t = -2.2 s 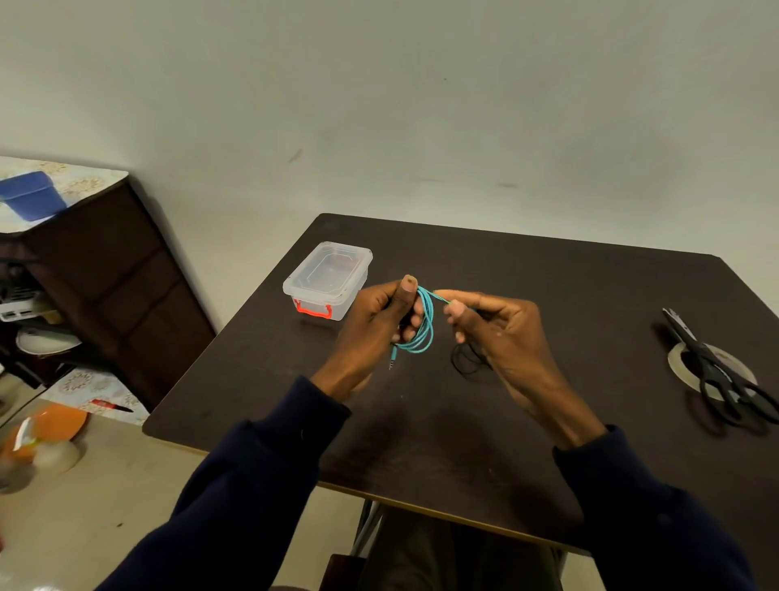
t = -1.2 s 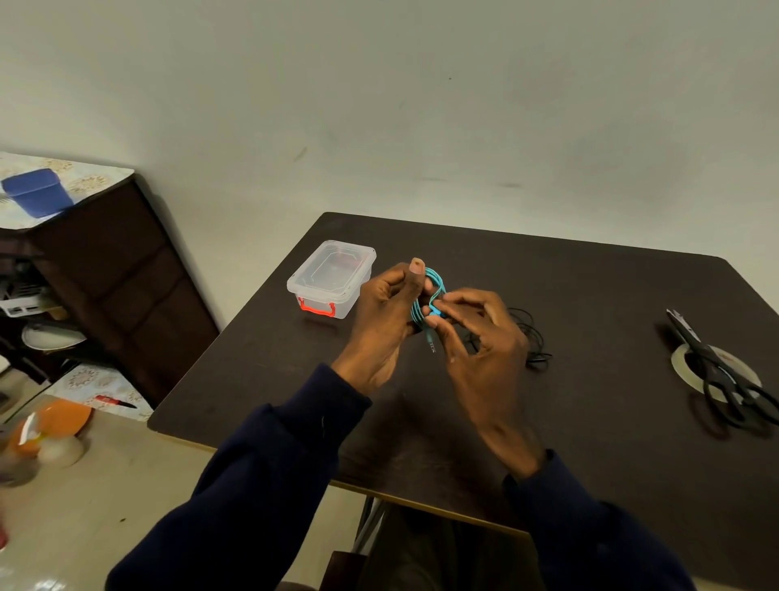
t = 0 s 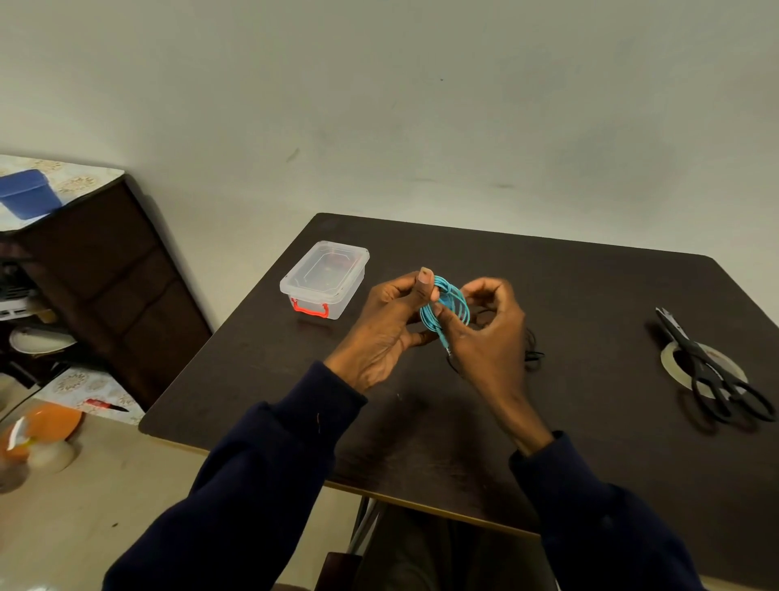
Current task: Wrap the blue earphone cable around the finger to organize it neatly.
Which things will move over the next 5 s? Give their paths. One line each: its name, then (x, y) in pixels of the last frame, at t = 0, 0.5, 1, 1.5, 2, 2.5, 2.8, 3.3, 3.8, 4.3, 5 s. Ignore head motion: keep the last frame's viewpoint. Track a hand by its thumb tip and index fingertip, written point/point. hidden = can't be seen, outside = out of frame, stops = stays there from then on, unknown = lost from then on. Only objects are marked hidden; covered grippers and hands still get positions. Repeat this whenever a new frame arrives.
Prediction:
blue earphone cable: (446, 306) (443, 312) (430, 315) (419, 302) (421, 307) (414, 287) (412, 290) (409, 288) (409, 277) (414, 279) (416, 294)
left hand: (433, 277)/(447, 289) (427, 281)/(445, 297) (422, 274)/(430, 303) (405, 264)/(414, 292) (417, 264)/(422, 295) (425, 241)/(421, 277) (426, 242)/(423, 280) (411, 246)/(412, 279) (406, 236)/(412, 267) (413, 238)/(423, 266) (416, 251)/(422, 276)
right hand: (437, 301)/(463, 289) (437, 309)/(440, 287) (456, 318)/(442, 305) (455, 319)/(455, 310) (455, 326)/(442, 309) (449, 301)/(427, 295) (440, 296)/(418, 280) (437, 307)/(426, 292) (437, 298)/(424, 278) (435, 292)/(421, 282) (419, 287)/(418, 274)

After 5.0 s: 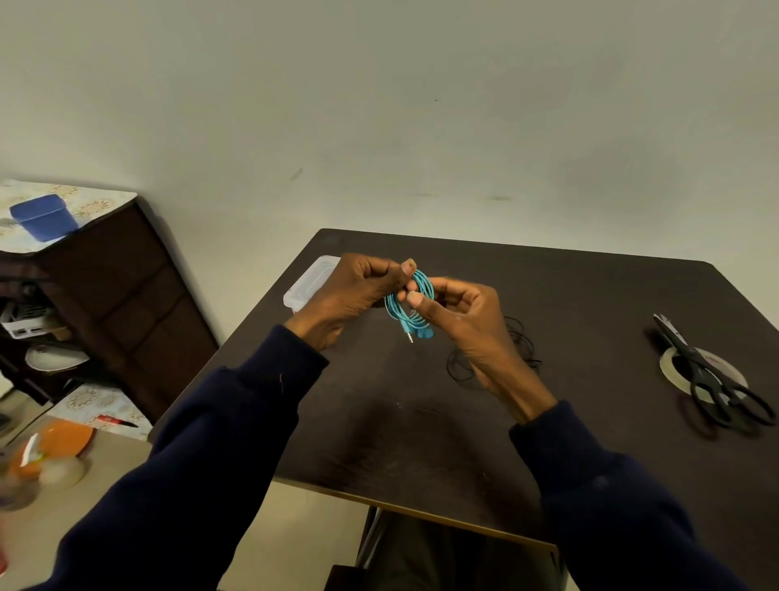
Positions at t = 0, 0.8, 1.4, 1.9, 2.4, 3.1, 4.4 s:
blue earphone cable: (411, 305) (432, 313) (454, 326) (455, 318) (450, 317) (447, 328) (436, 316)
left hand: (410, 263)/(417, 287) (419, 276)/(426, 299) (435, 302)/(445, 315) (450, 300)/(453, 309) (440, 297)/(448, 309) (438, 278)/(436, 323) (431, 288)/(426, 310)
right hand: (415, 297)/(414, 285) (448, 317)/(443, 301) (473, 328)/(469, 316) (480, 328)/(459, 321) (469, 322)/(452, 312) (452, 314)/(445, 319) (472, 326)/(447, 323)

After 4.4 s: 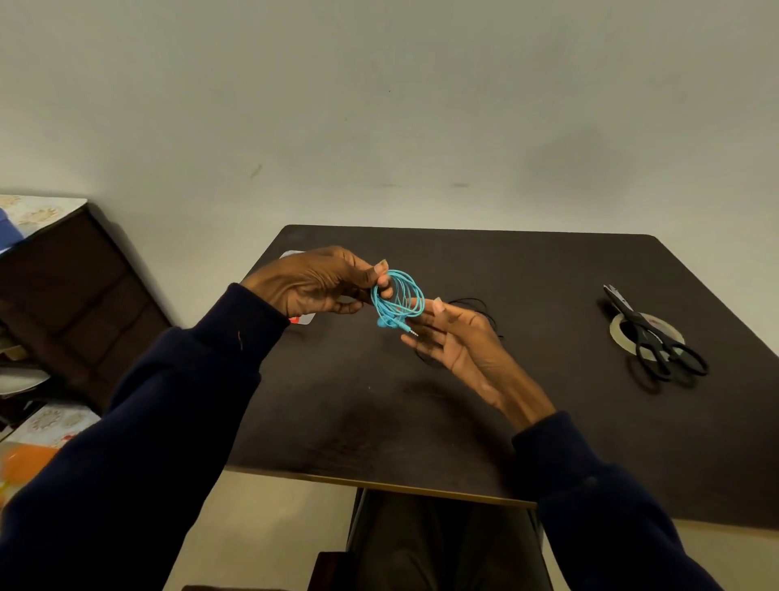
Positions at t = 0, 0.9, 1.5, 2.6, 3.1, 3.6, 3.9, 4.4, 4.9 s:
blue earphone cable: (398, 299) (394, 317) (379, 322) (408, 317) (411, 314) (413, 311) (422, 315) (423, 316) (412, 308)
left hand: (390, 272)/(387, 293) (395, 282)/(385, 302) (383, 282)/(381, 310) (405, 285)/(410, 307) (403, 286)/(414, 301) (406, 288)/(416, 305) (413, 293)/(424, 306) (410, 283)/(425, 305) (400, 264)/(400, 296)
right hand: (433, 306)/(410, 306) (418, 333)/(395, 321) (423, 332)/(419, 320) (418, 313)/(428, 297) (425, 309)/(436, 299) (423, 318)/(426, 311) (418, 313)/(434, 302) (430, 318)/(420, 311) (439, 323)/(423, 308)

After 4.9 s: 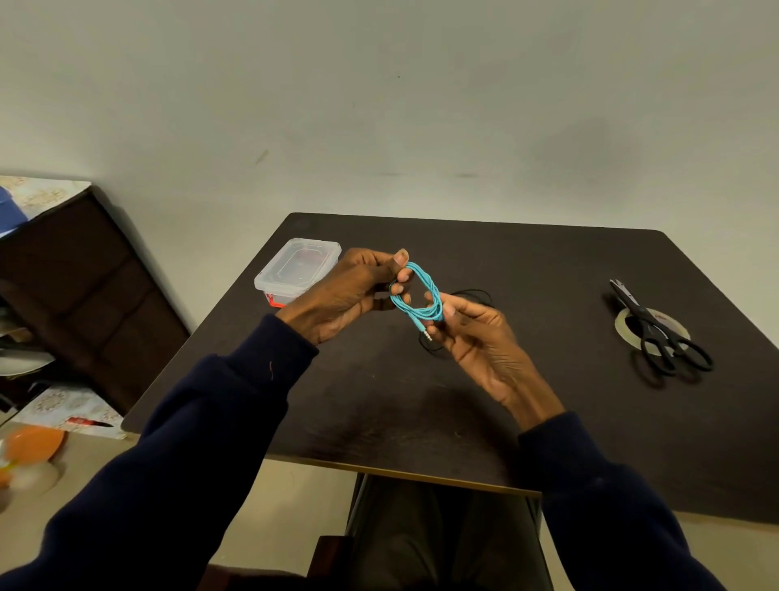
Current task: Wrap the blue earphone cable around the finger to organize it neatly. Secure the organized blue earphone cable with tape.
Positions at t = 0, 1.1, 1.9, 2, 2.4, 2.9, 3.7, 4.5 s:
blue earphone cable: (419, 296) (419, 299) (417, 285) (418, 282) (403, 287) (440, 312) (485, 297) (469, 300)
black-handled scissors: (652, 328) (652, 328) (652, 328) (652, 328) (652, 328) (652, 328) (655, 312) (602, 339)
left hand: (408, 252)/(407, 284) (408, 283)/(410, 278) (408, 259)/(415, 271) (408, 255)/(414, 267) (402, 257)/(403, 273) (441, 287)/(440, 300) (487, 273)/(483, 290) (475, 276)/(468, 292)
right hand: (445, 312)/(429, 296) (439, 308)/(430, 302) (437, 293)/(409, 288) (441, 290)/(408, 289) (442, 313)/(420, 306) (515, 341)/(506, 334) (633, 315)/(652, 327) (587, 325)/(614, 347)

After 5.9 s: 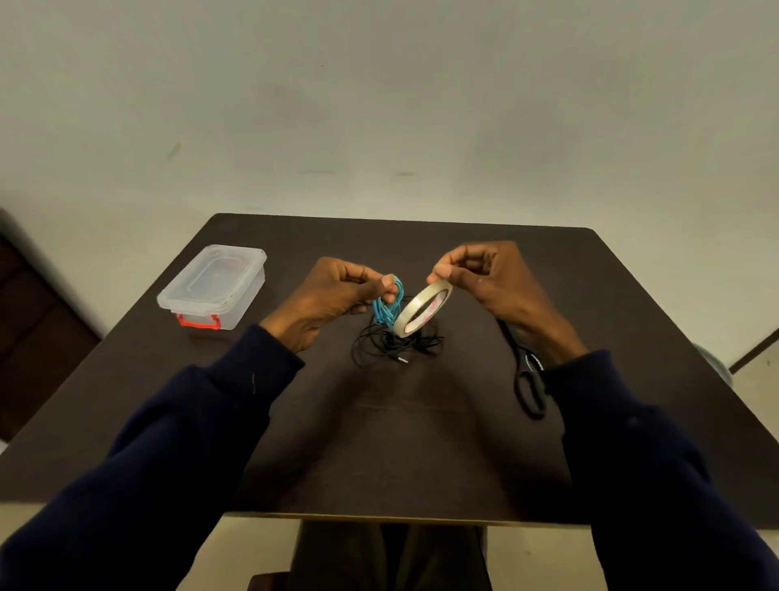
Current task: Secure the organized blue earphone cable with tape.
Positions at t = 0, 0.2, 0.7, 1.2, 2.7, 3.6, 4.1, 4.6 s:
blue earphone cable: (388, 302) (371, 307) (349, 297) (341, 280) (348, 298) (354, 292) (342, 316) (353, 299)
roll of clear tape: (422, 308) (398, 328) (366, 332) (354, 334) (371, 362) (360, 360) (380, 340) (375, 347)
left hand: (391, 278)/(392, 292) (375, 284)/(379, 293) (356, 287)/(357, 283) (345, 281)/(349, 271) (346, 290)/(352, 283) (351, 284)/(359, 275) (343, 299)/(348, 301) (360, 301)/(364, 294)
right hand: (441, 268)/(438, 272) (402, 279)/(398, 286) (366, 274)/(366, 277) (361, 277)/(365, 281) (371, 318)/(361, 342) (365, 317)/(351, 325) (376, 296)/(370, 301) (367, 296)/(363, 304)

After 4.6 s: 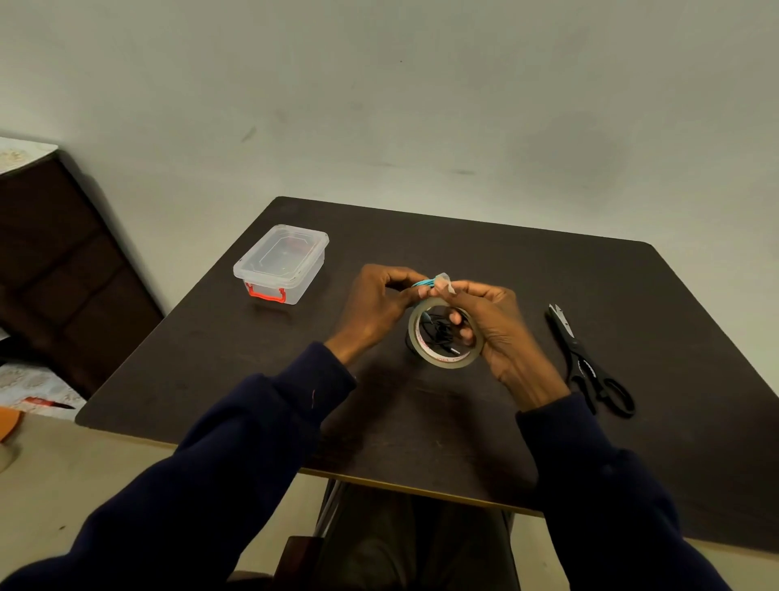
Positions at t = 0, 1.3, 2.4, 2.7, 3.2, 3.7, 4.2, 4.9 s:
blue earphone cable: (424, 285) (434, 289) (427, 293) (428, 298) (427, 296) (431, 291) (441, 286) (439, 283)
black-handled scissors: (583, 362) (583, 362) (583, 362) (583, 362) (583, 362) (583, 362) (583, 362) (541, 361)
roll of clear tape: (446, 331) (452, 340) (449, 342) (456, 355) (443, 351) (448, 349) (444, 344) (443, 340)
left hand: (431, 287)/(433, 282) (432, 276)/(433, 290) (425, 269)/(422, 291) (425, 269)/(420, 295) (428, 259)/(422, 286) (438, 286)/(432, 285) (451, 286)/(442, 281) (447, 282)/(437, 278)
right hand: (439, 283)/(433, 290) (440, 284)/(438, 297) (434, 298)/(442, 303) (436, 305)/(444, 314) (451, 317)/(451, 315) (451, 315)/(455, 314) (475, 337)/(476, 332) (520, 375)/(548, 363)

